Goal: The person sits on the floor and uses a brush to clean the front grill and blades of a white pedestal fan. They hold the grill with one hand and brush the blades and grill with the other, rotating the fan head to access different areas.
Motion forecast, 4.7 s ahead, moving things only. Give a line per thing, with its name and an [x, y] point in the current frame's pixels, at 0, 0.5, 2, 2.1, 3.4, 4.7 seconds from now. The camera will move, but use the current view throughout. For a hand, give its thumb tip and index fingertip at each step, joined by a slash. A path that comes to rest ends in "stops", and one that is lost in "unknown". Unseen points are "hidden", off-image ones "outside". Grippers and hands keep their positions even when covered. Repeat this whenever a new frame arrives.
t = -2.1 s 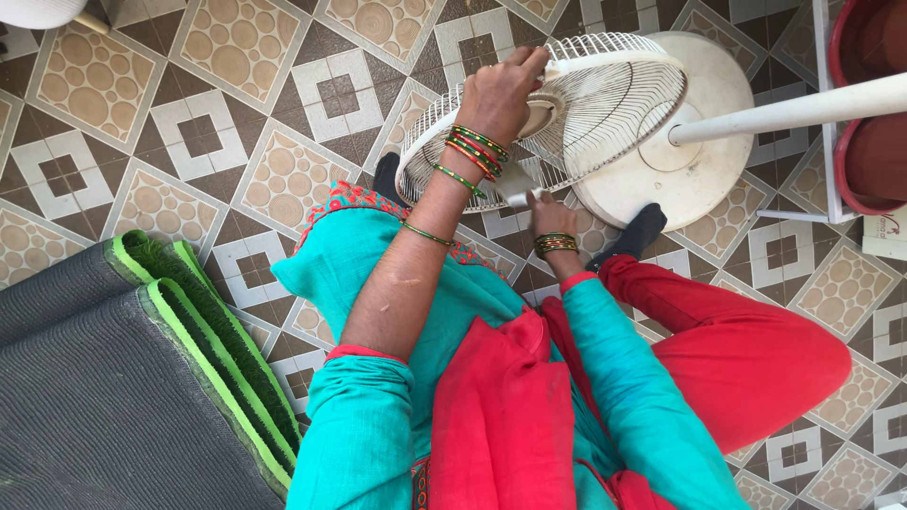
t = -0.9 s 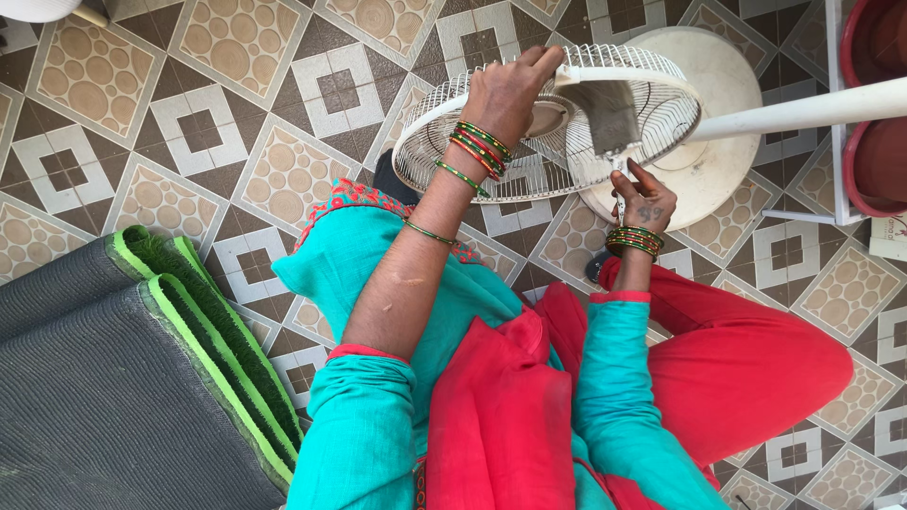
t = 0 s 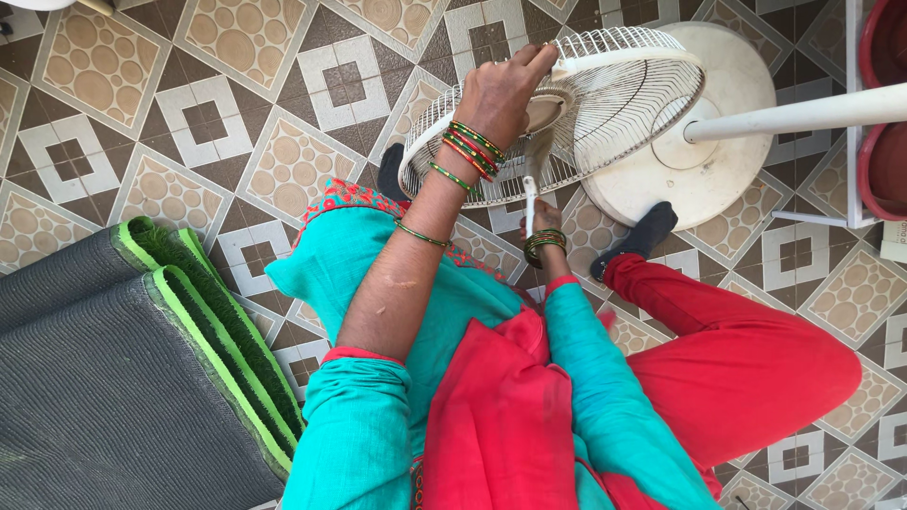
white-handled paint brush: [533, 176] [488, 185] [527, 169] [515, 170] [578, 136] [555, 154]
left hand: [528, 94]/[550, 50] [544, 103]/[540, 52] [509, 66]/[519, 37] [515, 76]/[520, 34] [525, 85]/[528, 41] [539, 99]/[560, 67]
right hand: [540, 191]/[527, 206] [491, 200]/[489, 203] [525, 194]/[527, 190] [517, 191]/[510, 197] [599, 168]/[604, 136] [563, 169]/[570, 164]

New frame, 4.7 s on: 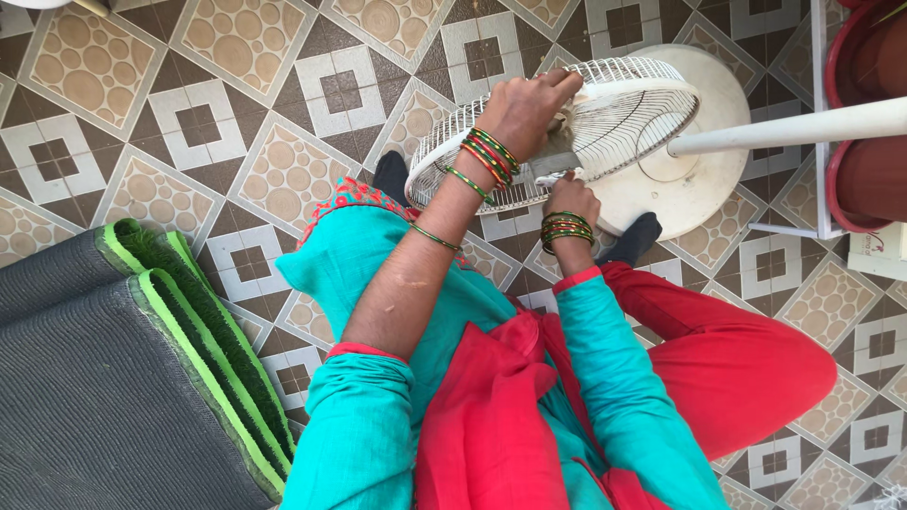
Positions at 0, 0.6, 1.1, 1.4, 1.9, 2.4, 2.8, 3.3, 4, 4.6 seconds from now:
white wire fan grill: [553, 133] [552, 132] [550, 133] [551, 133] [554, 152] [585, 172] [592, 165] [589, 164] [576, 154] [575, 147]
white-handled paint brush: [556, 169] [591, 153] [556, 166] [554, 170] [628, 141] [627, 163] [590, 178] [648, 155] [666, 162] [543, 188]
left hand: [548, 114]/[570, 85] [561, 119]/[563, 77] [543, 98]/[557, 76] [535, 101]/[559, 74] [535, 116]/[552, 91] [565, 132]/[581, 103] [570, 121]/[585, 89] [556, 116]/[575, 88] [537, 103]/[553, 74] [535, 104]/[554, 72]
right hand: [563, 183]/[570, 179] [599, 189]/[606, 171] [557, 196]/[565, 174] [558, 198]/[565, 184] [635, 183]/[644, 156] [629, 198]/[635, 174] [596, 210]/[596, 192] [656, 188]/[665, 168] [652, 190]/[665, 174] [564, 212]/[561, 201]

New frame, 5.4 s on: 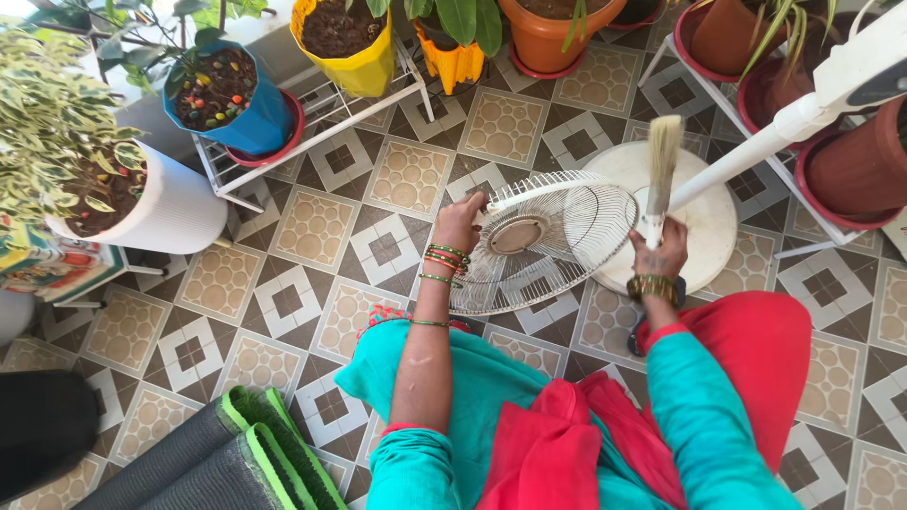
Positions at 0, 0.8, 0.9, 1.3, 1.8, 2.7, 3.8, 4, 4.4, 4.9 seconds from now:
white wire fan grill: [533, 242] [546, 236] [561, 232] [556, 230] [539, 226] [537, 233] [538, 247] [542, 248] [543, 242] [523, 239]
white-handled paint brush: [656, 203] [631, 151] [605, 145] [484, 199] [561, 252] [580, 221] [567, 239] [573, 235] [592, 229] [519, 274]
left hand: [474, 224]/[481, 205] [452, 223]/[453, 218] [458, 254]/[444, 232] [516, 227]/[512, 207] [505, 221]/[509, 177] [500, 221]/[515, 176] [508, 227]/[523, 193] [510, 230]/[524, 196] [517, 237]/[511, 201] [500, 204]/[487, 188]
right hand: [632, 232]/[654, 222] [622, 195]/[638, 181] [612, 192]/[623, 173] [521, 229]/[525, 209] [566, 276]/[579, 266] [591, 243]/[600, 224] [576, 261]/[582, 254] [578, 254]/[589, 247] [591, 247]/[605, 238] [540, 292]/[540, 272]

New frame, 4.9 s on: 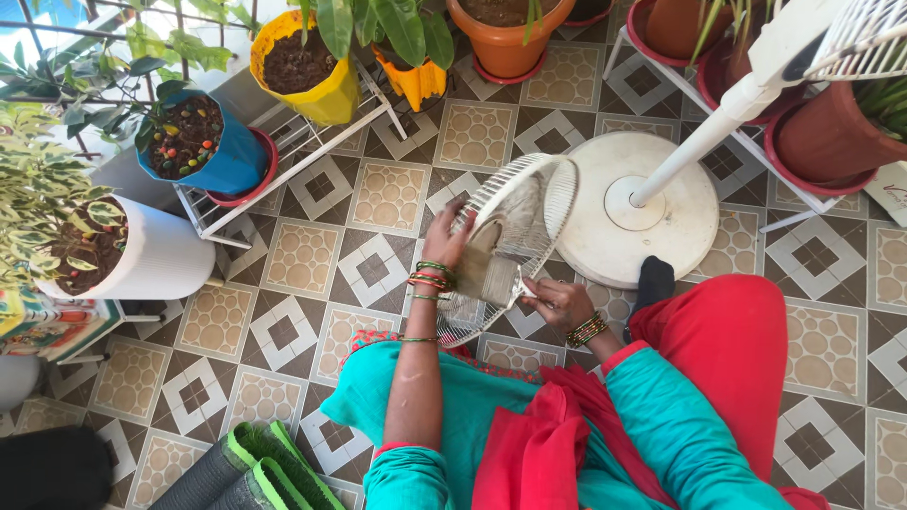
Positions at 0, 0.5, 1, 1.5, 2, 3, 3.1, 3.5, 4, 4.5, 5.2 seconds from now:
white wire fan grill: [503, 248] [509, 250] [511, 247] [499, 241] [502, 243] [494, 251] [484, 254] [483, 255] [486, 254] [507, 236] [499, 235]
white-handled paint brush: [503, 283] [539, 259] [551, 236] [513, 270] [534, 249] [523, 256] [502, 279] [527, 261] [542, 241] [551, 238] [540, 246]
left hand: [473, 218]/[461, 203] [506, 239]/[473, 212] [509, 241]/[475, 208] [472, 215]/[458, 194] [494, 243]/[466, 204] [470, 228]/[454, 199] [474, 231]/[457, 202] [482, 236]/[468, 200] [493, 234]/[483, 201] [479, 229]/[460, 212] [460, 225]/[439, 201]
right hand: [526, 300]/[524, 279] [548, 278]/[553, 266] [557, 257]/[570, 244] [534, 288]/[535, 266] [543, 272]/[551, 261] [542, 276]/[547, 256] [527, 294]/[527, 273] [536, 279]/[546, 270] [546, 258]/[556, 248] [560, 263]/[570, 246] [549, 264]/[559, 256]

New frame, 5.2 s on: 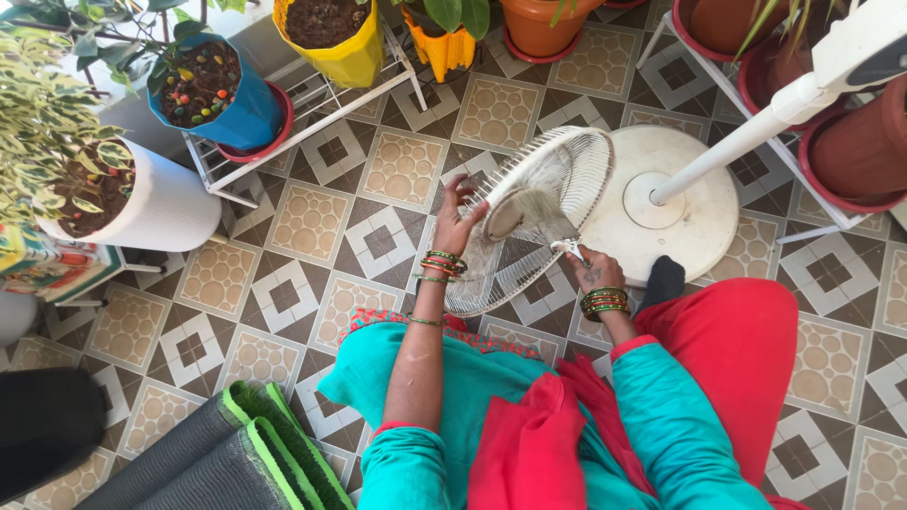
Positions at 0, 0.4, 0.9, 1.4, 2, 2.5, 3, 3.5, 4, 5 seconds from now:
white wire fan grill: [523, 221] [524, 238] [533, 241] [522, 234] [491, 239] [503, 235] [503, 218] [489, 210] [485, 214] [456, 217]
white-handled paint brush: [560, 235] [551, 253] [588, 216] [663, 213] [560, 263] [592, 253] [585, 224] [555, 229] [549, 225] [533, 271]
left hand: [485, 206]/[464, 179] [529, 221]/[491, 199] [525, 247]/[520, 188] [502, 203]/[524, 179] [485, 202]/[482, 176] [524, 213]/[520, 205] [493, 192]/[488, 186] [472, 174]/[470, 162] [471, 185]/[462, 174] [446, 205]/[408, 171]
right hand: [567, 255]/[578, 248] [561, 271]/[570, 260] [595, 242]/[605, 230] [659, 246]/[660, 234] [573, 289]/[573, 279] [609, 279]/[619, 262] [610, 261]/[600, 228] [574, 271]/[563, 231] [572, 272]/[556, 228] [564, 301]/[537, 271]

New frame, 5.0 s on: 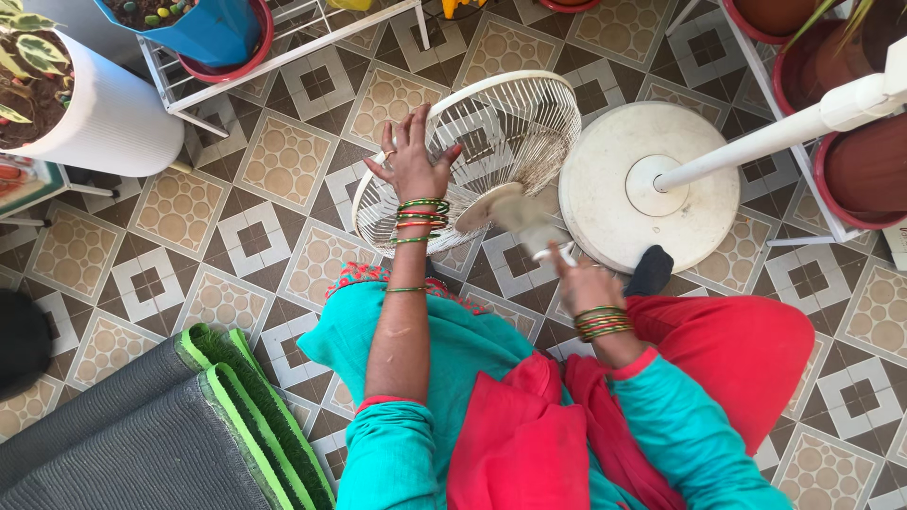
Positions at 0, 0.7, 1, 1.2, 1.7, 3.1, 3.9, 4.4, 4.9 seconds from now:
white wire fan grill: [471, 167] [466, 184] [458, 185] [453, 186] [449, 179] [524, 169] [491, 172] [485, 174] [491, 183]
white-handled paint brush: [541, 237] [556, 191] [540, 197] [533, 204] [512, 239] [594, 178] [530, 215] [560, 219] [584, 192]
left hand: [462, 153]/[425, 107] [490, 136]/[467, 120] [469, 133]/[448, 129] [460, 134]/[440, 131] [437, 128]/[420, 131] [484, 137]/[473, 130] [484, 130]/[460, 103] [478, 144]/[445, 110] [496, 160]/[469, 122]
right hand: [569, 272]/[547, 237] [570, 235]/[566, 197] [553, 244]/[547, 203] [548, 251]/[541, 210] [533, 277]/[519, 242] [600, 220]/[600, 190] [553, 260]/[541, 221] [586, 261]/[576, 244] [593, 235]/[594, 204]

